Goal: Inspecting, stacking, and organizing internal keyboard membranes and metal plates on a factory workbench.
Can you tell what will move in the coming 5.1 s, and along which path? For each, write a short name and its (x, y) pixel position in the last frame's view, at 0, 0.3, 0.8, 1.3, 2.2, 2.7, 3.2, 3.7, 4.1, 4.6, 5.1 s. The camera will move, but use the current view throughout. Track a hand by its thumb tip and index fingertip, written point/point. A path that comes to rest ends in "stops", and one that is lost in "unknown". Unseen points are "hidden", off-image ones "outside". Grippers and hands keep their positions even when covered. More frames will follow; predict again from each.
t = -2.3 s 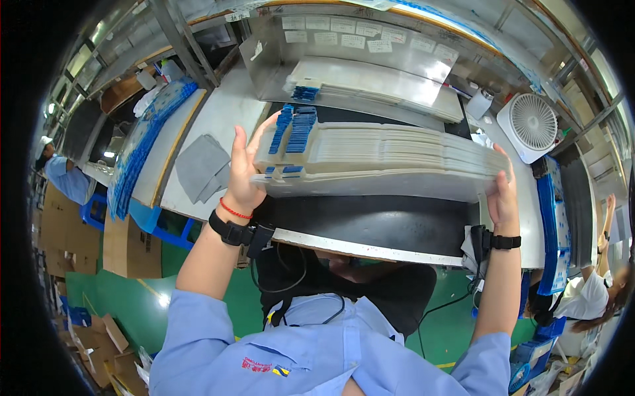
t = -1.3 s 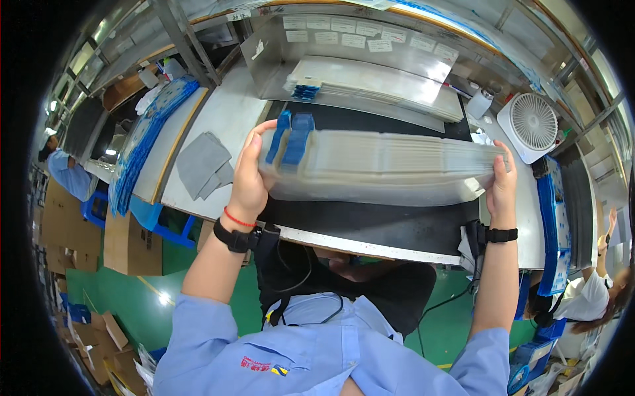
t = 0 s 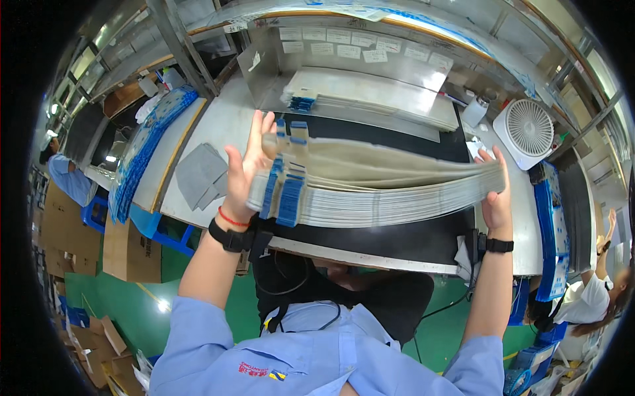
stack of metal plates with blue tabs: (380, 186) (379, 176) (377, 199) (380, 167) (377, 176) (378, 174) (378, 159) (381, 169) (378, 170) (377, 170) (381, 165)
left hand: (222, 144)/(262, 115) (214, 142)/(274, 119) (229, 162)/(260, 119) (256, 138)/(274, 115) (257, 153)/(268, 148) (249, 134)/(263, 114) (259, 142)/(276, 124) (262, 129)/(279, 122) (222, 133)/(259, 115) (245, 147)/(275, 127) (259, 147)/(275, 125)
right hand: (493, 198)/(493, 147) (493, 180)/(492, 149) (498, 194)/(491, 141) (499, 167)/(489, 147) (497, 169)/(487, 148) (498, 167)/(488, 149) (500, 175)/(493, 151) (493, 178)/(490, 151) (507, 176)/(500, 140) (505, 176)/(492, 147) (497, 161)/(490, 141)

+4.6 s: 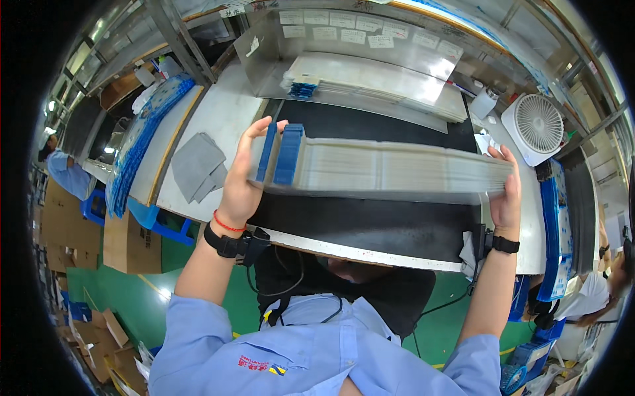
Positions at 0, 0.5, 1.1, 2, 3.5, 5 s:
stack of metal plates with blue tabs: (382, 168) (387, 162) (378, 161) (378, 168) (386, 168) (542, 237)
left hand: (241, 142)/(274, 120) (256, 141)/(273, 117) (256, 140)/(274, 117) (290, 186)/(277, 107) (261, 182)/(268, 121) (569, 174)/(557, 174)
right hand: (514, 179)/(501, 146) (506, 162)/(499, 140) (445, 189)/(451, 126) (471, 190)/(481, 121) (499, 190)/(499, 149) (557, 304)/(553, 295)

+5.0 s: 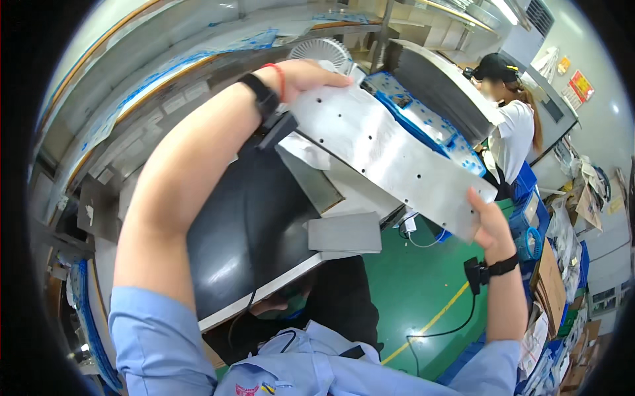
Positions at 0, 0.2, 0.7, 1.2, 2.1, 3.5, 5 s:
stack of metal plates with blue tabs: (387, 158) (403, 173) (402, 175) (396, 168) (396, 168) (375, 163) (381, 173)
white desk fan: (320, 54) (320, 54) (320, 54) (325, 72) (321, 72) (325, 69) (313, 63)
left hand: (356, 84)/(350, 95) (383, 101)/(373, 106) (330, 109)/(325, 108) (321, 77)/(313, 59) (317, 65)/(312, 48) (309, 67)/(301, 46) (279, 93)/(285, 96)
right hand: (473, 191)/(464, 185) (468, 213)/(454, 212) (460, 223)/(452, 218) (454, 215)/(445, 211) (457, 221)/(451, 216) (437, 212)/(430, 208) (450, 231)/(427, 222)

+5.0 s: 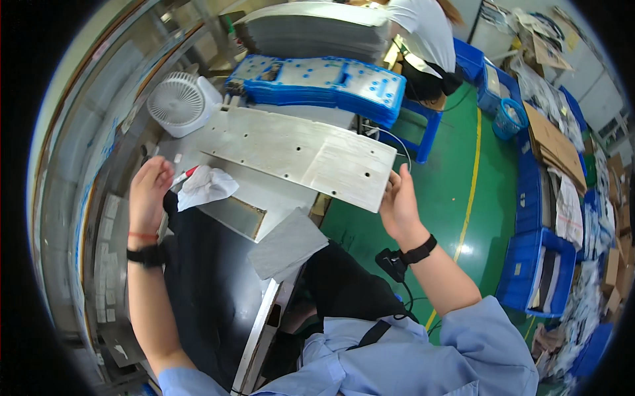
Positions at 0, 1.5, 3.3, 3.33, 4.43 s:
white charging cable: (395, 141) (391, 128) hidden hidden hidden
left hand: (153, 163)/(162, 159) (202, 286)/(209, 279) (217, 88)/(221, 88) (218, 89)/(222, 89) (221, 89)/(230, 89)
right hand: (403, 166)/(377, 167) (403, 138)/(397, 136) (388, 142)/(384, 136) (387, 143)/(383, 137) (373, 144)/(372, 134)

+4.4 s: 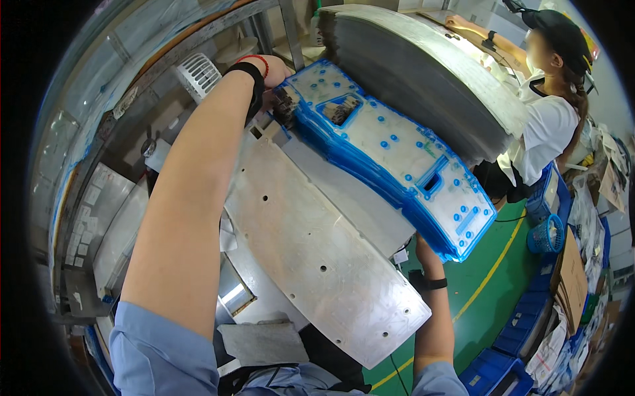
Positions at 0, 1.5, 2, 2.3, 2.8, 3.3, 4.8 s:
white charging cable: hidden (299, 76) (305, 59) (319, 54) (310, 55) (276, 58) hidden
left hand: (276, 85)/(288, 89) (288, 79)/(295, 81) (299, 59)/(294, 64) (314, 54)/(312, 57) (303, 54)/(301, 56) (250, 85)/(244, 72) (312, 26)/(303, 34)
right hand: (415, 231)/(420, 218) (473, 222)/(470, 205) (472, 224)/(473, 207) (467, 226)/(470, 209) (471, 229)/(465, 214) (524, 240)/(514, 220) (407, 137)/(392, 103)

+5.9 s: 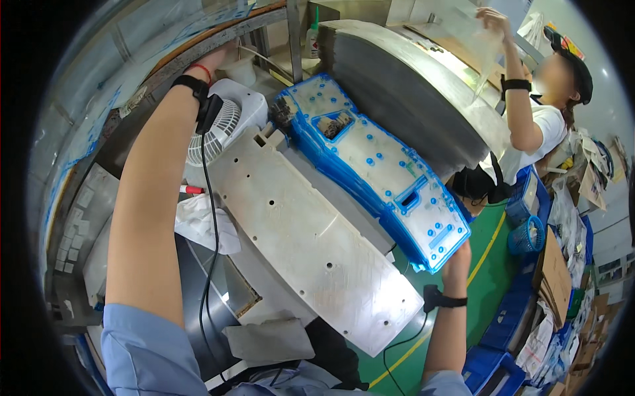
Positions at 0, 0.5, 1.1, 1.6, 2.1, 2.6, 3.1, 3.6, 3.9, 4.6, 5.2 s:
white desk fan: (228, 121) (228, 121) (228, 121) (228, 121) (228, 121) (227, 123) (224, 123) (226, 122) (227, 122) (226, 120) (232, 98)
white charging cable: (258, 54) (243, 72) (230, 75) (259, 81) (230, 91) (279, 65) (283, 59) stops
left hand: (232, 40)/(235, 45) (204, 71)/(200, 72) (192, 76)/(191, 75) (208, 95)/(210, 95) (226, 75)/(235, 73) (215, 113)/(204, 112) (202, 119)/(216, 121) (204, 119)/(216, 123) (203, 119)/(217, 124) (200, 117)/(213, 120) (194, 116)/(186, 95)
right hand: (456, 235)/(451, 225) (402, 237)/(405, 232) (414, 228)/(417, 221) (513, 253)/(518, 240) (230, 78)/(233, 96) (267, 76)/(273, 79) (273, 73)/(281, 74) (271, 74)/(280, 76) (271, 74)/(282, 75) (272, 77)/(280, 76) (264, 84)/(272, 84)

